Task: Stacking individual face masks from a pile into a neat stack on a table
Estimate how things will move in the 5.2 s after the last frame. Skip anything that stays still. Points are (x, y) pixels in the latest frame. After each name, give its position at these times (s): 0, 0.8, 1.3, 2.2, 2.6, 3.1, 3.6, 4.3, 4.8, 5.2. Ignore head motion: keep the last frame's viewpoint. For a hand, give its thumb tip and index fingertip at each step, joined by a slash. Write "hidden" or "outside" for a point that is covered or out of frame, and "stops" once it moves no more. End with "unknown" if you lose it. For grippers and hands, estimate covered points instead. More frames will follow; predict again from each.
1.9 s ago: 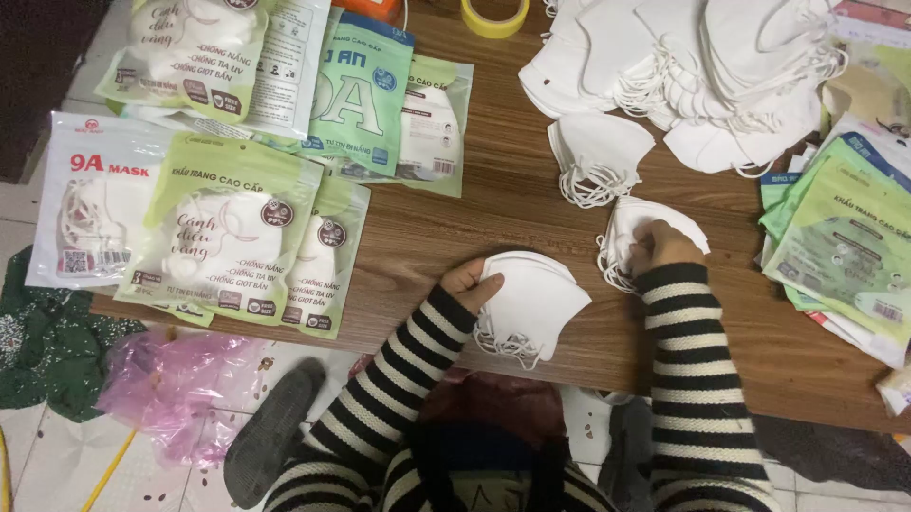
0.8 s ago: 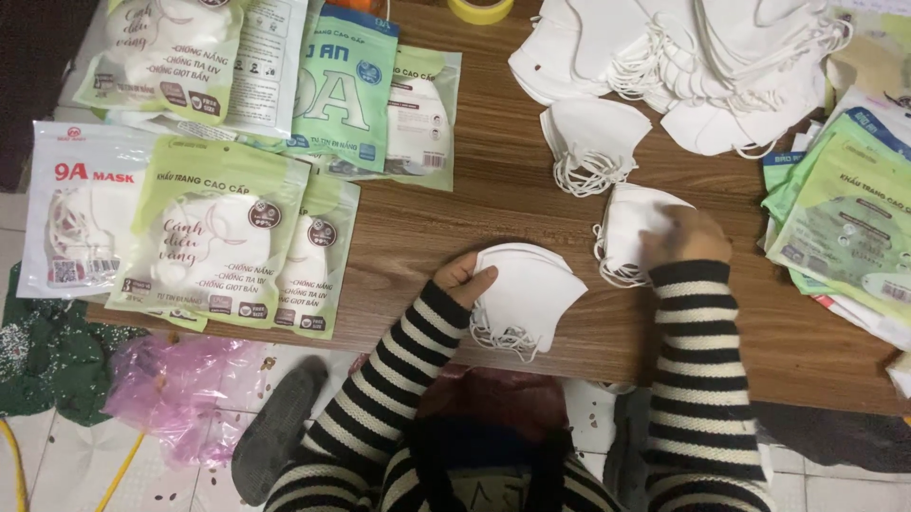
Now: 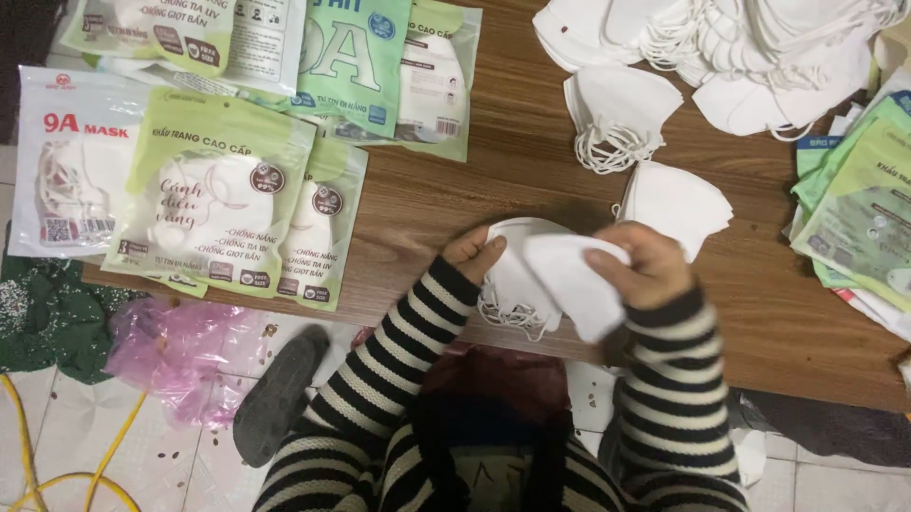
stack of white face masks: (518, 276) (536, 273) (540, 275) (528, 275) (538, 274) (537, 276) (521, 276) (525, 281) stops
white face mask: (578, 282) (543, 274) (546, 274) hidden hidden hidden hidden hidden hidden hidden
white face mask: (676, 205) (676, 205) (667, 205) (545, 278) (546, 274) (547, 274) hidden hidden hidden hidden
white face mask: hidden hidden hidden (674, 210) (665, 205) (663, 210) (562, 273) (530, 280) (524, 280) (526, 288)
left hand: (505, 236)/(515, 234) (501, 248)/(495, 200) (509, 253)/(525, 245) (515, 248)/(522, 240) (515, 242)/(520, 233) (508, 246)/(524, 239) (504, 239)/(514, 235) (508, 235)/(522, 246) (501, 234)/(513, 240) (512, 240)/(524, 247)
right hand: (585, 253)/(591, 241) (587, 221)/(599, 214) (674, 214)/(715, 181) (546, 268)/(562, 252) (658, 211)/(709, 172) (700, 207)/(710, 206) (578, 241)/(593, 220) (535, 249)/(543, 233) (550, 252)/(545, 251) (532, 252)/(532, 240)

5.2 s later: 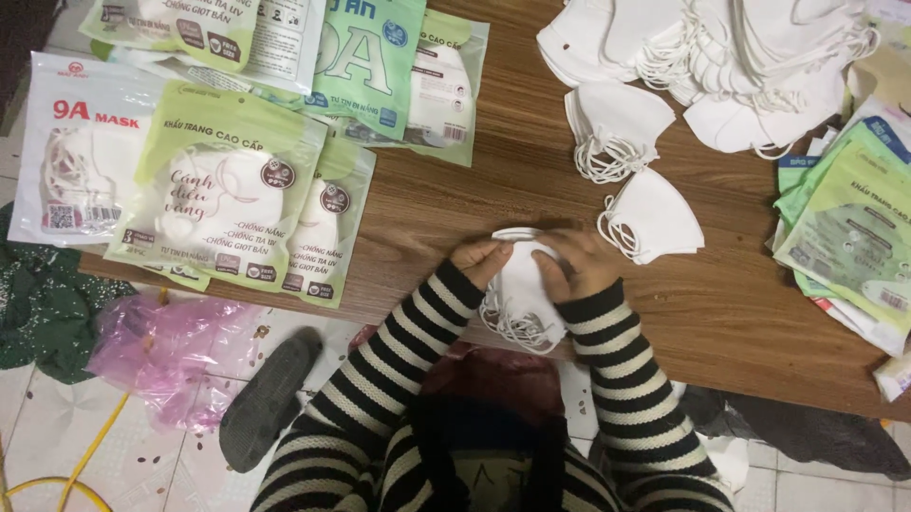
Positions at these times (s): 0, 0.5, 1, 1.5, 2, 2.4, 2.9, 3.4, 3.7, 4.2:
stack of white face masks: (524, 286) (523, 283) (531, 288) (540, 287) (543, 285) (542, 285) (532, 279) (540, 281) stops
white face mask: (531, 286) (557, 285) (542, 291) (555, 285) (557, 284) (556, 283) hidden hidden hidden hidden
white face mask: (656, 215) (656, 215) (656, 215) (645, 208) (650, 210) (651, 209) (573, 280) (553, 280) stops
right hand: (534, 252)/(535, 241) (583, 251)/(583, 243) (534, 253)/(537, 245) (643, 210)/(654, 194) (653, 221)/(694, 191) (680, 208)/(690, 203) (588, 257)/(597, 241) (601, 229)/(609, 221) (636, 229)/(677, 203) (636, 230)/(694, 197)

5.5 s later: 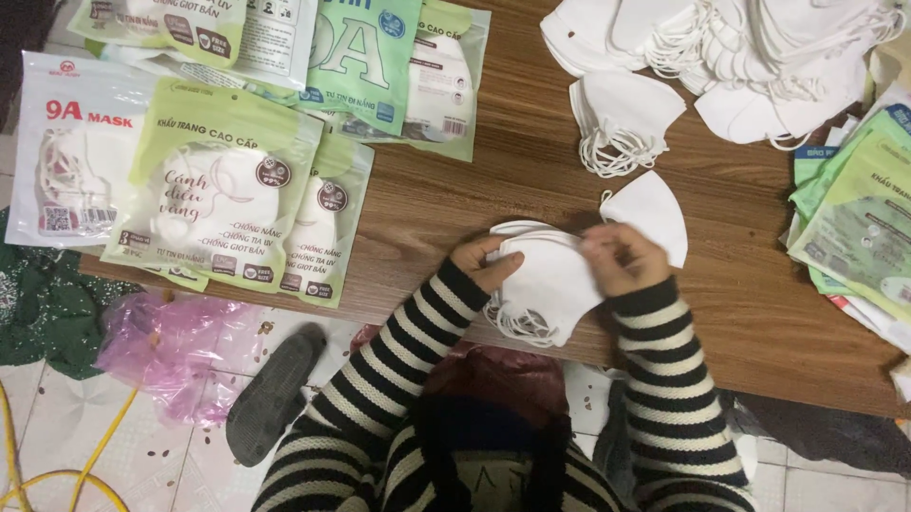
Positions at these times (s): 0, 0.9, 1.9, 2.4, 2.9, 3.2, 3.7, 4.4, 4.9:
stack of white face masks: (541, 280) (547, 281) (541, 284) (540, 286) (642, 244) (646, 227) stops
white face mask: (649, 213) (640, 216) (551, 290) (450, 214) (518, 251) (544, 256) stops
white face mask: hidden hidden hidden hidden hidden (664, 223) (647, 219) stops
left hand: (525, 253)/(524, 238) (524, 252)/(523, 232) (521, 258)/(523, 250) (405, 206)/(419, 203) (483, 225)/(484, 220) (516, 226)/(526, 224) (518, 228)/(533, 232) (514, 234)/(534, 233) (520, 228)/(530, 226)
right hand: (582, 240)/(587, 232) (641, 229)/(669, 212) (564, 260)/(568, 248) (543, 282)/(557, 261) (596, 266)/(602, 231) (638, 228)/(634, 224) (640, 216)/(684, 186) (694, 204)/(699, 209) (644, 219)/(671, 196)

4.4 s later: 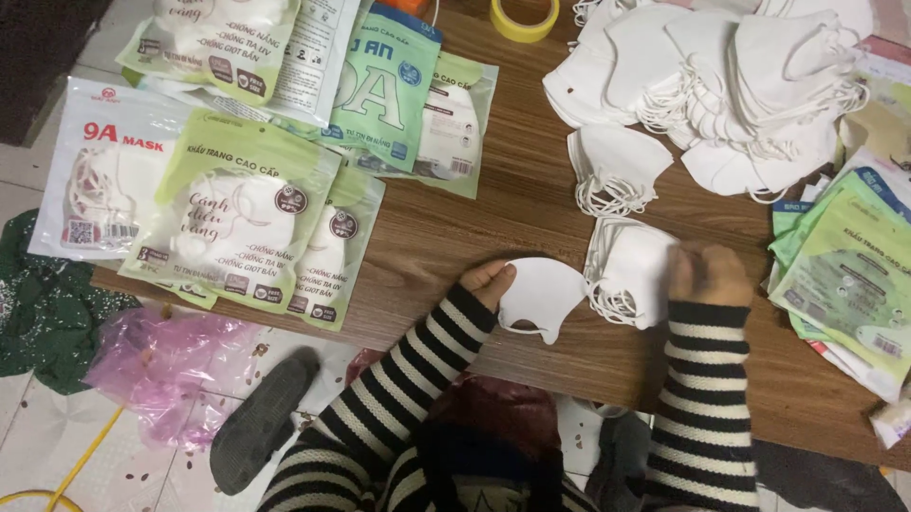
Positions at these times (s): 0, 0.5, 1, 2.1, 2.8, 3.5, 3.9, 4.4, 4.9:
white face mask: (638, 266) (634, 263) (653, 268) (548, 313) (555, 305) (551, 305) hidden hidden hidden
white face mask: hidden hidden hidden (655, 264) (640, 263) (654, 271) (564, 310) (546, 314) (554, 307)
left hand: (514, 268)/(532, 269) (520, 263)/(528, 262) (517, 265)/(529, 268) (531, 281)/(538, 278) (526, 274)/(536, 278) (520, 278)/(537, 286) (521, 268)/(534, 273) (530, 283)/(536, 289) (526, 278)/(536, 278)
right hand: (681, 248)/(686, 254) (634, 260)/(660, 240) (687, 245)/(694, 242) (549, 280)/(555, 272) (631, 270)/(660, 239) (695, 260)/(700, 262) (584, 278)/(590, 270) (556, 281)/(566, 272) (642, 267)/(673, 244)

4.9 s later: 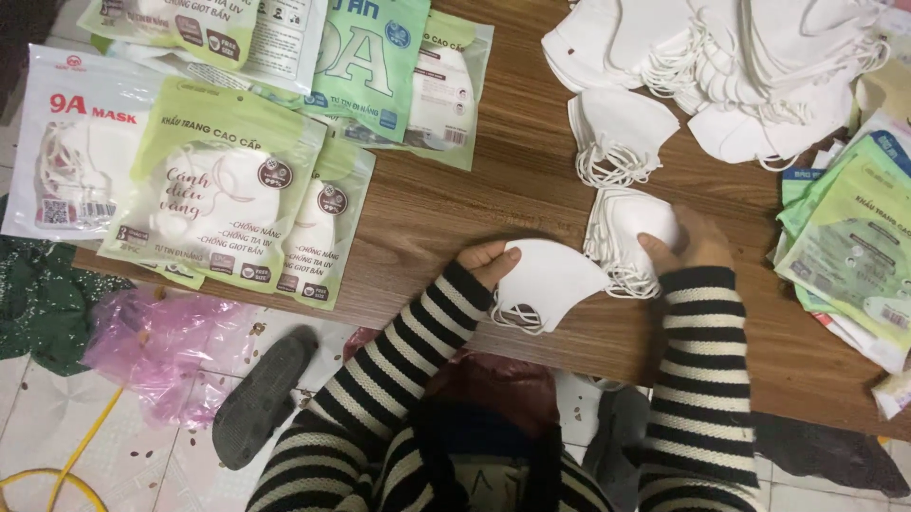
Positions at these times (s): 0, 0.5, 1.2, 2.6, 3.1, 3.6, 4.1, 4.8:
white face mask: (641, 232) (640, 232) (552, 282) (549, 280) (544, 279) hidden hidden hidden
white face mask: hidden hidden (652, 231) (640, 233) (633, 260) (566, 290) (541, 289) (554, 287)
left hand: (522, 251)/(533, 251) (521, 248)/(532, 252) (511, 247)/(522, 246) (516, 247)/(526, 247) (512, 249)/(529, 246) (504, 251)/(513, 253) (511, 259)/(518, 264) (520, 252)/(525, 257)
right hand: (643, 238)/(676, 213) (638, 236)/(683, 209) (572, 258)/(580, 251) (644, 237)/(670, 225) (673, 243)/(685, 242) (597, 269)/(600, 252) (563, 263)/(574, 256) (628, 238)/(677, 201)

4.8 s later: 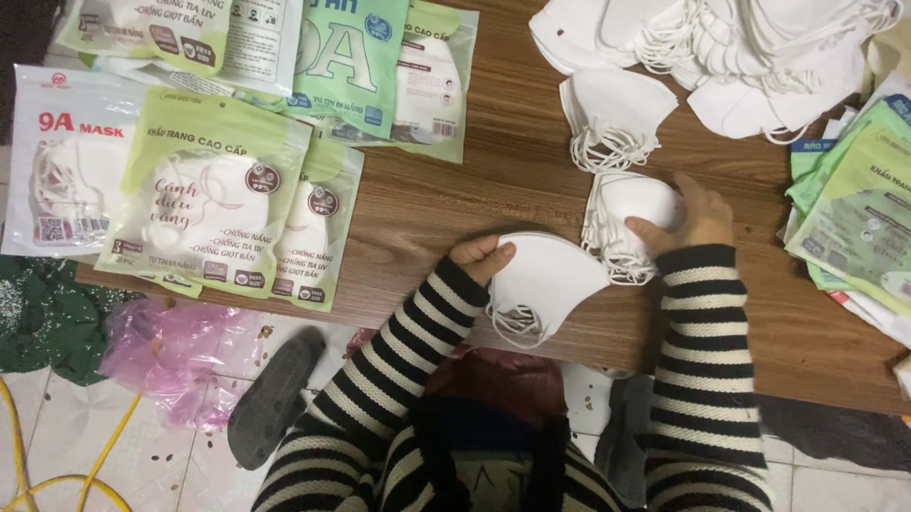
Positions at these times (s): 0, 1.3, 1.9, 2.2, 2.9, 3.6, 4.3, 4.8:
small bunch of white face masks: (638, 219) (607, 273) (542, 275) (541, 275) (539, 274) (544, 276) (542, 276) hidden
white face mask: hidden (635, 212) (635, 212) (635, 212) (635, 212) (635, 220) (641, 227) (561, 274)
right hand: (628, 225)/(678, 183) (638, 233)/(658, 221) (574, 238)/(581, 233) (572, 236)/(578, 232) (561, 248)/(573, 240) (641, 231)/(682, 194) (693, 215)/(700, 213) (586, 249)/(599, 242)

